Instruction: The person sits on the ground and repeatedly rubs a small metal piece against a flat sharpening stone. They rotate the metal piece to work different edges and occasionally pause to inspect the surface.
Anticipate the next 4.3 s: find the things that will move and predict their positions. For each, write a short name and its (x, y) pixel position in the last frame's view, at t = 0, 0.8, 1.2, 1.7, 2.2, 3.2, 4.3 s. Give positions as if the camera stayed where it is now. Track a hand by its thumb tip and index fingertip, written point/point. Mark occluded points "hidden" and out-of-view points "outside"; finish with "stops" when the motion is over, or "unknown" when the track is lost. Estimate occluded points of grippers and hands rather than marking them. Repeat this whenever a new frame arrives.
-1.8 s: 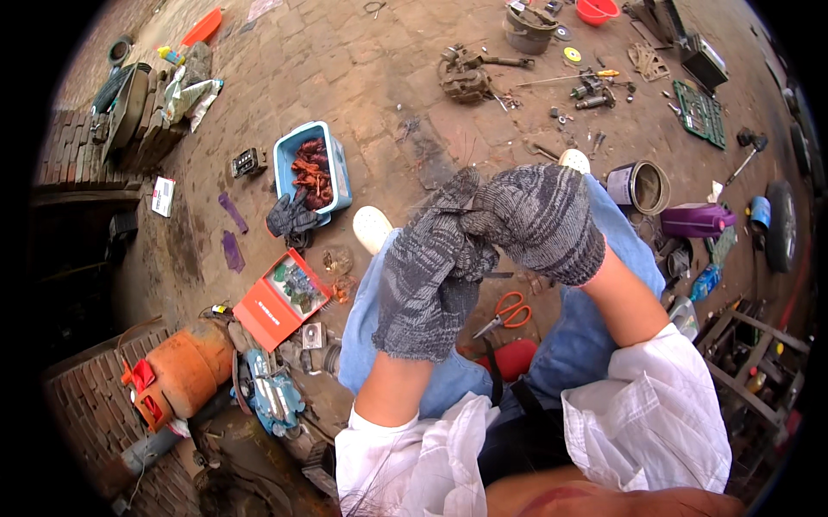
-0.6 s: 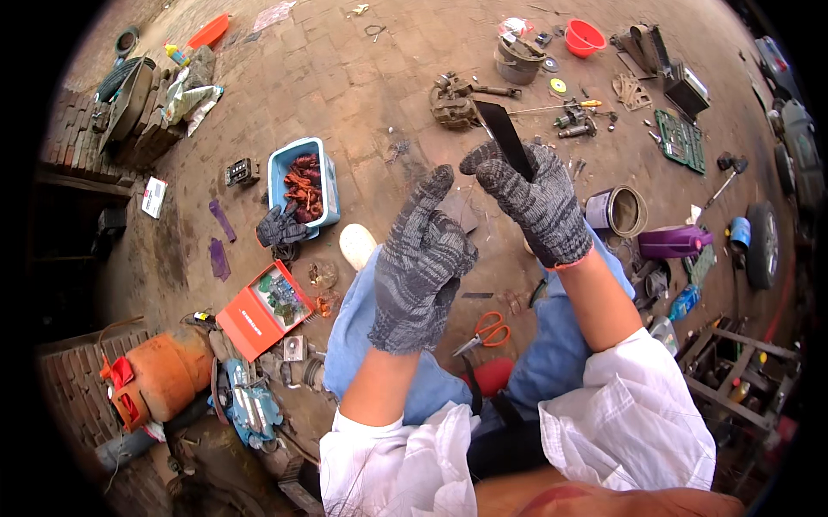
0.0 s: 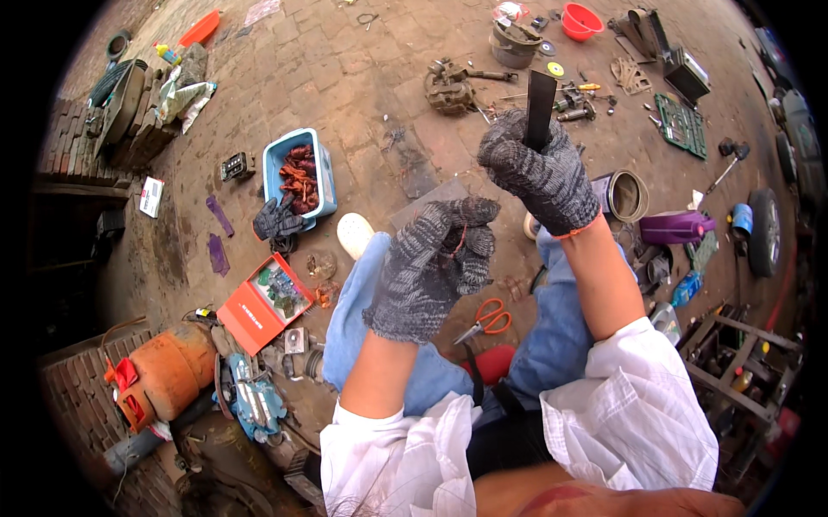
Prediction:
flat black metal blade: (538, 110) (545, 118) (423, 199) (502, 100) (421, 192) hidden (416, 119)
left hand: (442, 217)/(476, 209) (431, 215)/(434, 197) (428, 218)/(434, 205) (420, 214)/(425, 205) (427, 210)/(431, 203) (337, 158)/(347, 153) (371, 201)/(368, 184)
right hand: (484, 152)/(486, 144) (503, 155)/(500, 138) (479, 213)/(449, 187) (497, 152)/(496, 138) (466, 203)/(458, 187) (242, 478)/(229, 472) (395, 156)/(403, 150)

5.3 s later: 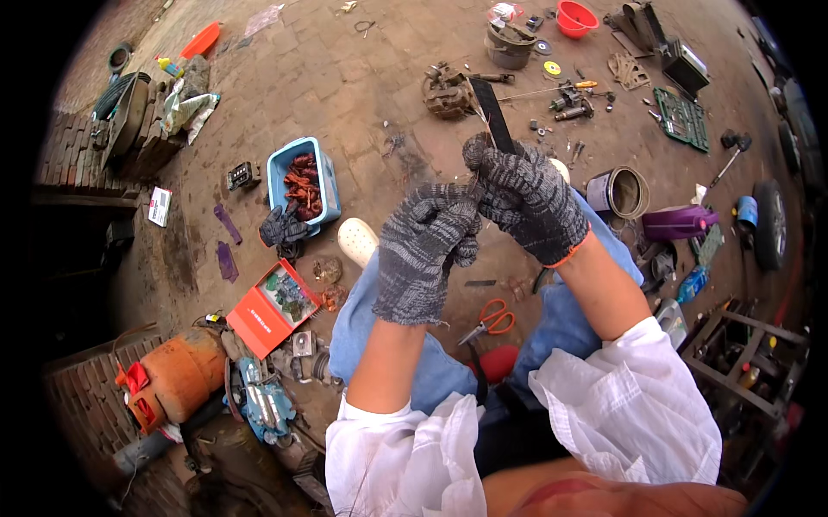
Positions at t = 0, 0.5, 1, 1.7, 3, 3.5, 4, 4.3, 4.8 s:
flat black metal blade: (493, 115) (477, 130) (467, 153) (422, 173) (427, 198) (431, 195) (435, 190) (424, 199) (456, 163)
thin copper wire: (475, 185) (448, 184) hidden hidden hidden hidden hidden hidden (439, 191)
left hand: (462, 208)/(462, 195) (439, 215)/(432, 196) (417, 210)/(417, 196) (423, 222)/(417, 203) (420, 221)/(419, 219) (425, 225)/(421, 221) (426, 222)/(426, 218) (425, 227)/(422, 223) (426, 224)/(428, 215)
right hand: (479, 174)/(471, 157) (460, 170)/(451, 163) (474, 175)/(461, 168) (443, 200)/(439, 197) (438, 223)/(441, 222) (440, 228)/(441, 214) (441, 219)/(443, 218) (436, 225)/(439, 225) (453, 198)/(454, 200)

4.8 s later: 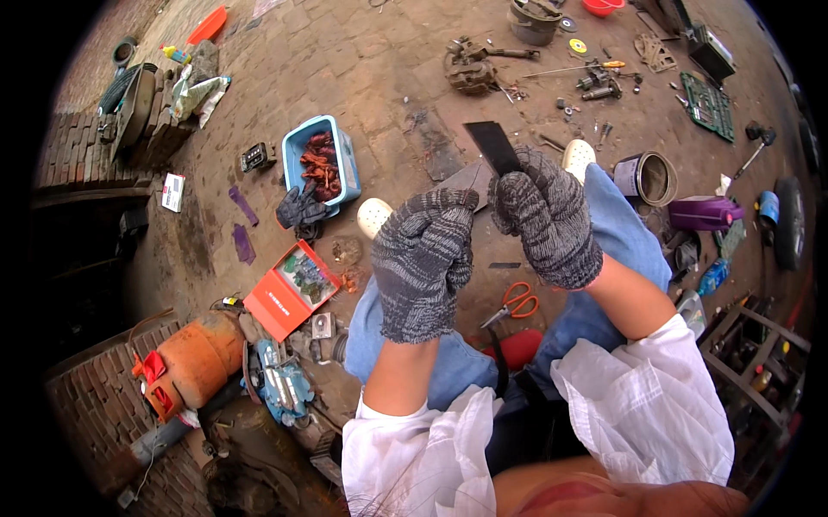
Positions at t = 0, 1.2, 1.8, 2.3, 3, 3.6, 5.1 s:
flat black metal blade: (494, 147) (471, 167) (468, 168) (482, 172) (458, 169) (453, 175) (460, 177)
left hand: (461, 214)/(462, 204) (457, 216)/(451, 197) (455, 214)/(450, 197) (448, 214)/(449, 196) (450, 215)/(446, 194) (452, 217)/(445, 203) (456, 212)/(454, 204)
right hand: (492, 187)/(491, 188) (474, 203)/(478, 185) (491, 197)/(482, 183) (470, 206)/(480, 183) (482, 197)/(480, 189) (476, 205)/(479, 196) (476, 215)/(482, 196)

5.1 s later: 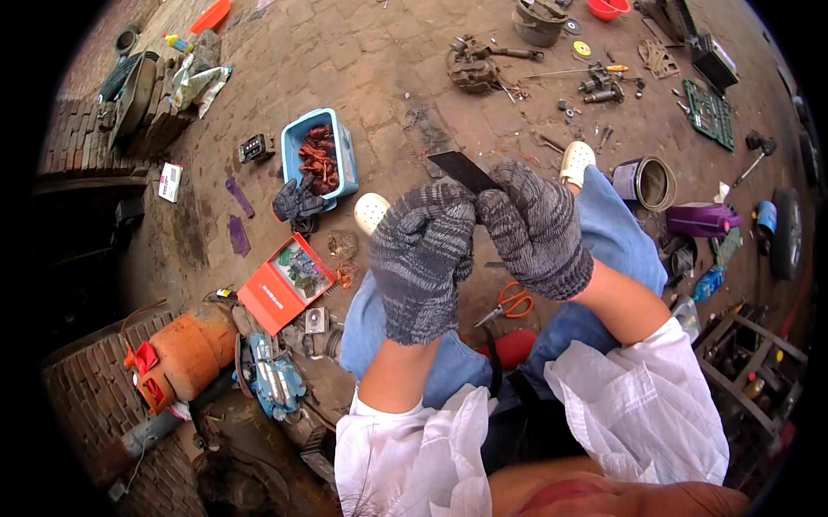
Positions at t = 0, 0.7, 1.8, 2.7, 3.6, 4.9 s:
flat black metal blade: (464, 172) (457, 181) (539, 113) (517, 121) (467, 158) (466, 164)
left hand: (459, 207)/(457, 199) (458, 210)/(456, 208) (468, 215)/(471, 206) (471, 212)/(464, 189) (462, 213)/(456, 187) (475, 220)/(460, 200)
right hand: (479, 211)/(486, 192) (481, 214)/(479, 199) (520, 149)/(517, 139) (503, 160)/(497, 149) (494, 186)/(489, 173) (490, 196)/(484, 172)

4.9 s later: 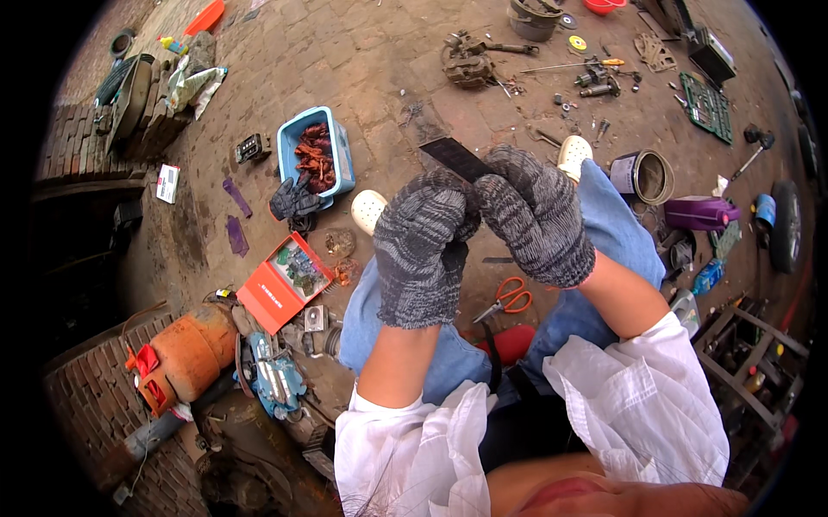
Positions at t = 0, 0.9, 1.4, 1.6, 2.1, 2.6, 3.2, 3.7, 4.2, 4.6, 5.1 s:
left hand: (468, 215)/(453, 195) (464, 205)/(450, 211) (445, 200)/(446, 183) (451, 226)/(450, 196) (455, 199)/(459, 187) (453, 228)/(460, 200) (457, 207)/(454, 194) (459, 205)/(457, 189) (460, 204)/(454, 187) (456, 208)/(448, 193) (458, 205)/(453, 188)
right hand: (481, 191)/(476, 166) (478, 197)/(473, 177) (478, 194)/(474, 167) (477, 192)/(472, 170) (487, 195)/(480, 163) (484, 195)/(477, 180) (483, 189)/(479, 179) (481, 186)/(476, 184) (481, 192)/(476, 169) (475, 196)/(471, 183) (479, 190)/(473, 172)

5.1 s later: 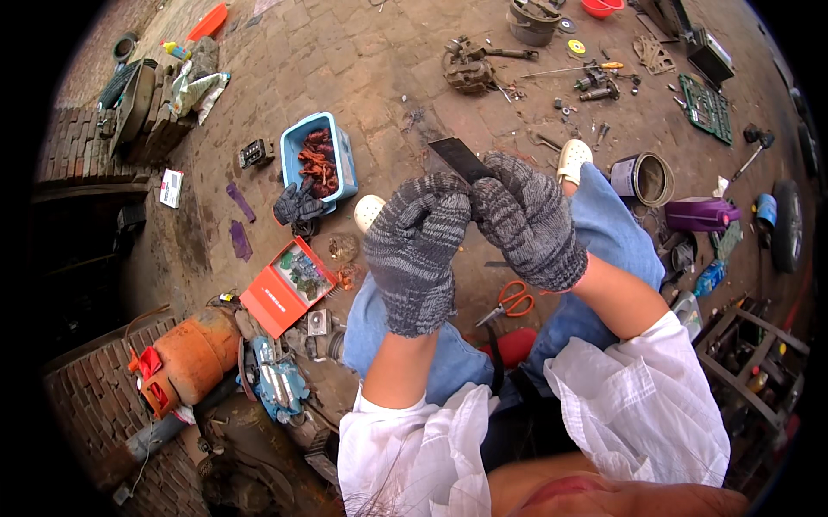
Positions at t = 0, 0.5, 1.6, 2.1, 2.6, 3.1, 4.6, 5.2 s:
flat black metal blade: (462, 160) (460, 163) (517, 132) (530, 120) (557, 106) (565, 88) (582, 99) (476, 188)
thin copper wire: hidden hidden (485, 162) (495, 169) (503, 181) (508, 178) (509, 153) (467, 136)
left hand: (458, 208)/(453, 192) (458, 210)/(452, 192) (461, 206)/(455, 186) (476, 200)/(468, 185) (487, 202)/(482, 196) (478, 233)/(491, 200) (498, 183)/(485, 158) (457, 181)/(453, 165)
right hand: (478, 193)/(473, 176) (475, 197)/(470, 189) (497, 159)/(488, 141) (506, 156)/(500, 147) (516, 149)/(514, 136) (537, 118)/(526, 117) (548, 131)/(545, 118) (516, 175)/(515, 169)

